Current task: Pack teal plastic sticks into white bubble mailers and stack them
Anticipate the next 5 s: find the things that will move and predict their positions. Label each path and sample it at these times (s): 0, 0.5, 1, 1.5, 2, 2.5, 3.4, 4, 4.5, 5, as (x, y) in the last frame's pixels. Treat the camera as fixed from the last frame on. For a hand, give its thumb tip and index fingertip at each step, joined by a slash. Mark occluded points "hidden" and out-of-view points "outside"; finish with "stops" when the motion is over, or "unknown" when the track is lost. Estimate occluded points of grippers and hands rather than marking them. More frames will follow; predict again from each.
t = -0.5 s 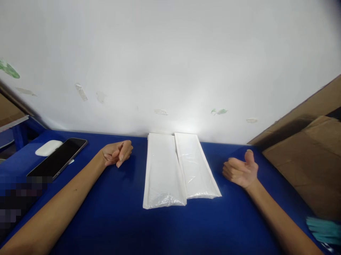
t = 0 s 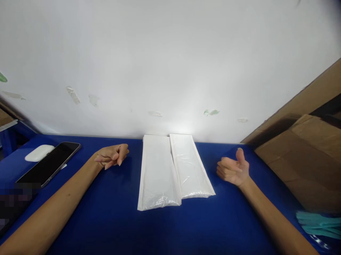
left hand: (117, 156)/(118, 163) (122, 157)/(122, 164) (130, 156)/(133, 160) (137, 153)/(133, 156) (139, 150)/(136, 153) (140, 147)/(138, 153) (140, 146)/(142, 156) stops
right hand: (238, 149)/(238, 170) (235, 147)/(237, 171) (221, 149)/(224, 163) (214, 152)/(215, 159) (210, 153)/(212, 159) (208, 154)/(210, 160) stops

